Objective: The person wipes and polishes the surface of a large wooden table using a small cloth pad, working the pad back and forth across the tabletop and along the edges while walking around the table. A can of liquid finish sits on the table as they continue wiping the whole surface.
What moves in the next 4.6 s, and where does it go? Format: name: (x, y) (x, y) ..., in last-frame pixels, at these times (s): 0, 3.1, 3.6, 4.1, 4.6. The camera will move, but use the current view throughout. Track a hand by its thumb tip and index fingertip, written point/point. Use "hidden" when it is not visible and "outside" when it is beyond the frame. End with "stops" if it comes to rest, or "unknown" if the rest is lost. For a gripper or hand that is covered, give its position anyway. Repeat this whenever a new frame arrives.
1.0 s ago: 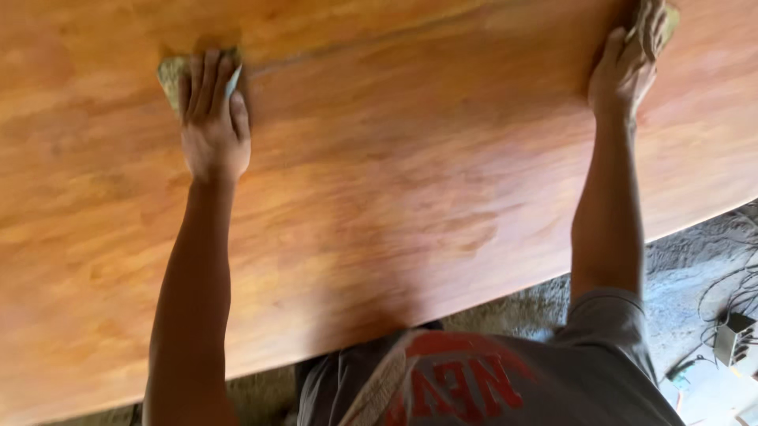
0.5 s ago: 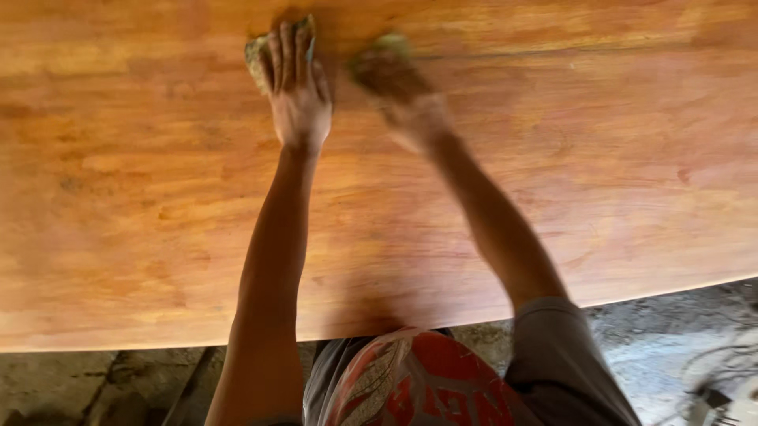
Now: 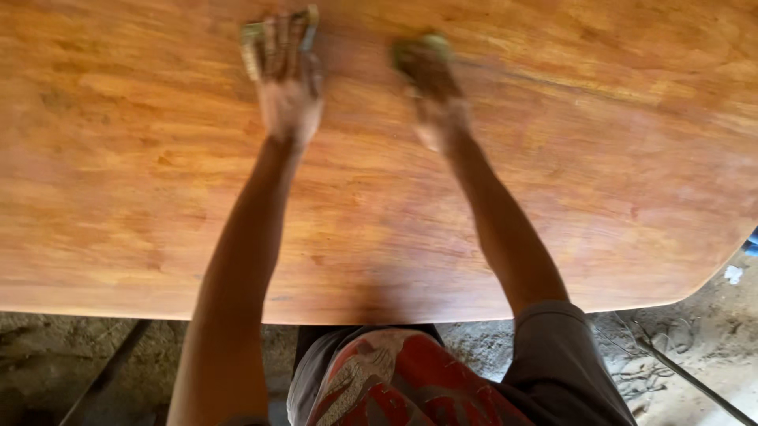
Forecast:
blue-gray folded sanding pad: (278, 43) (255, 77) (264, 55) stops
yellow-green folded sanding pad: (422, 53) (476, 77) (453, 76) (514, 84) (587, 111)
left hand: (308, 27)/outside (295, 66)/(285, 45) (296, 59)/(288, 20) (299, 52)/(290, 12) (298, 53)/(292, 15)
right hand: (397, 65)/(385, 45) (438, 69)/(437, 37) (423, 72)/(415, 41) (480, 82)/(486, 50) (553, 97)/(588, 80)

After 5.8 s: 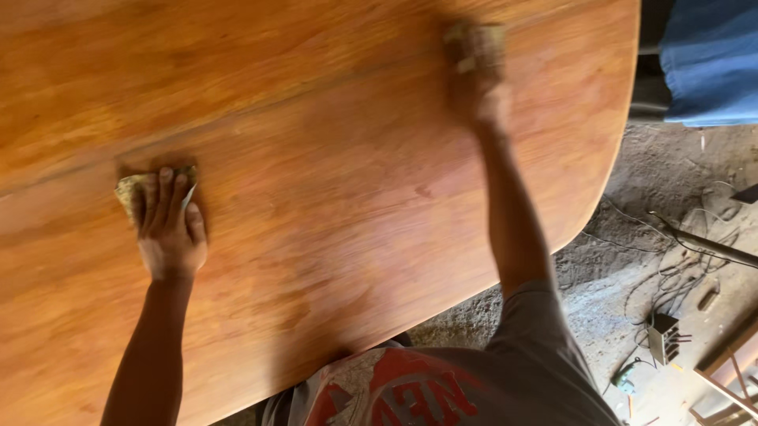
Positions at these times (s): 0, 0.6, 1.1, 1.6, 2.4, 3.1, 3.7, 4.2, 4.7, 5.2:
blue-gray folded sanding pad: (155, 193) (168, 175) (130, 367) outside outside outside outside outside outside outside
yellow-green folded sanding pad: (476, 47) (455, 43) (198, 144) (63, 209) outside outside outside outside outside outside
left hand: (190, 200)/(186, 176) (211, 179)/(196, 149) (110, 366)/(123, 340) (2, 411)/outside outside outside outside outside outside outside
right hand: (453, 66)/(452, 25) (430, 52)/(437, 15) (182, 162)/(179, 122) (66, 235)/(61, 206) outside outside outside outside outside outside

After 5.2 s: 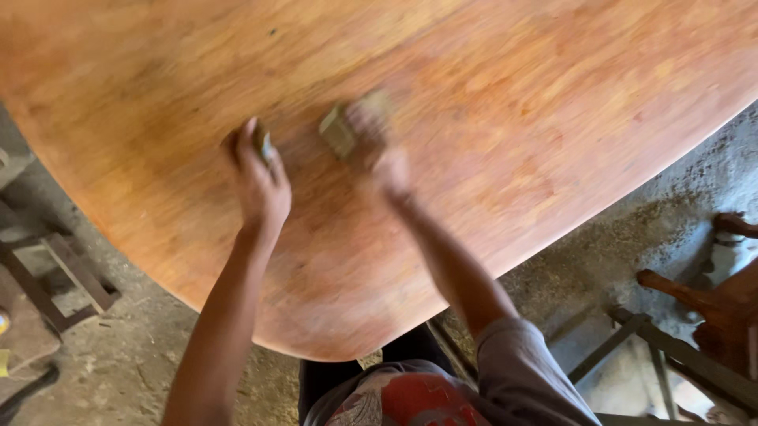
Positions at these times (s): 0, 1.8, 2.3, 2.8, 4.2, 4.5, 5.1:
blue-gray folded sanding pad: (262, 142) (248, 125) (255, 126) (265, 123) (351, 179) stops
yellow-green folded sanding pad: (353, 123) hidden (563, 76) (602, 112) (547, 175) (471, 222) (512, 200)
left hand: (267, 146)/(248, 118) (250, 132)/(246, 102) (258, 136)/(256, 103) (267, 122)/(262, 96) (363, 184)/(365, 160) stops

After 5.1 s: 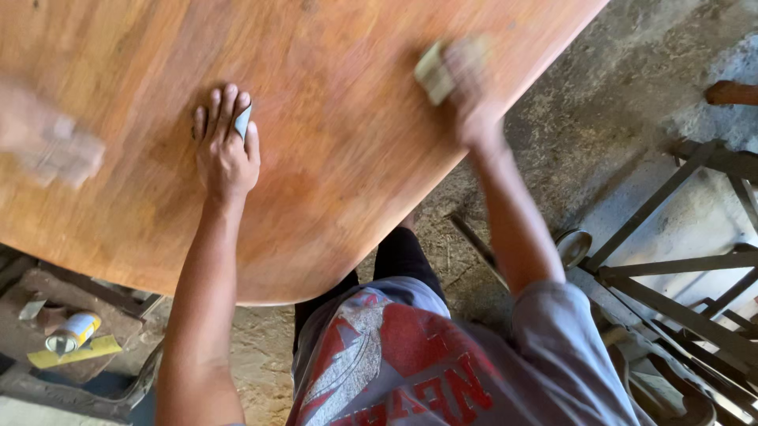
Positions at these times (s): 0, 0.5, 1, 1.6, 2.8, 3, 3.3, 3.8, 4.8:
blue-gray folded sanding pad: (238, 120) (242, 121) (243, 136) (260, 124) (333, 250) (335, 251) (332, 252) (329, 251) (234, 263)
yellow-green folded sanding pad: (448, 66) (344, 119) (281, 115) outside (112, 257) (89, 225) (74, 207) (125, 239) (144, 153)
left hand: (252, 120)/(244, 92) (254, 121)/(246, 93) (252, 135)/(248, 108) (271, 130)/(261, 102) (351, 250)/(315, 252) (351, 255)/(317, 250) (348, 258)/(317, 249) (343, 257)/(314, 248) (237, 260)/(218, 257)
right hand: (447, 97)/(425, 83) (361, 134)/(337, 105) (297, 131)/(273, 105) outside (125, 264)/(102, 264) (133, 239)/(132, 227) (105, 224)/(100, 214) (182, 243)/(152, 258) (156, 175)/(139, 146)

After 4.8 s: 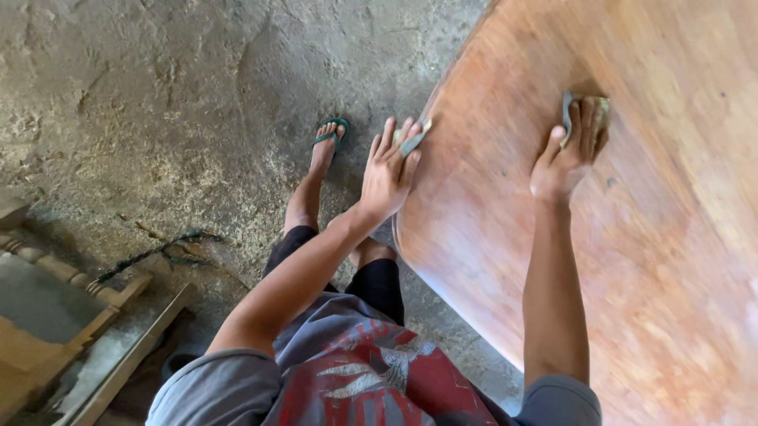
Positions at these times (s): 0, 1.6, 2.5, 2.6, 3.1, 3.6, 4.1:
blue-gray folded sanding pad: (413, 138) outside outside outside outside (433, 78) (153, 96)
yellow-green folded sanding pad: (585, 118) (571, 147) (565, 148) (565, 147) (562, 144) (572, 130) (422, 213)
left hand: (421, 146)/(422, 119) (505, 18)/outside outside outside outside/(512, 5) (441, 83)/(426, 103) (179, 100)/(161, 108)
right hand: (567, 125)/(581, 103) (554, 159)/(553, 149) (551, 159)/(550, 152) (551, 158)/(550, 149) (548, 155)/(549, 144) (556, 140)/(560, 128) (411, 217)/(427, 198)

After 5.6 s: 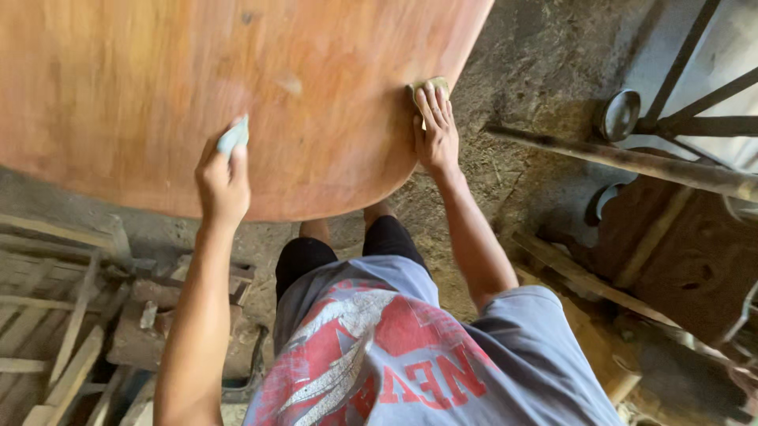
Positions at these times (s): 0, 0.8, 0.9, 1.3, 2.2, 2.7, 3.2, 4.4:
blue-gray folded sanding pad: (233, 136) outside outside outside (372, 11) outside outside outside
yellow-green folded sanding pad: (429, 93) (419, 123) (446, 56) (435, 92) outside outside outside outside
left hand: (238, 148)/(240, 127) outside (409, 2)/outside (398, 11)/outside (393, 39)/(399, 7) outside outside outside
right hand: (411, 117)/(410, 92) (412, 130)/(427, 103) (436, 72)/(453, 42) (429, 103)/(445, 70) outside outside outside outside

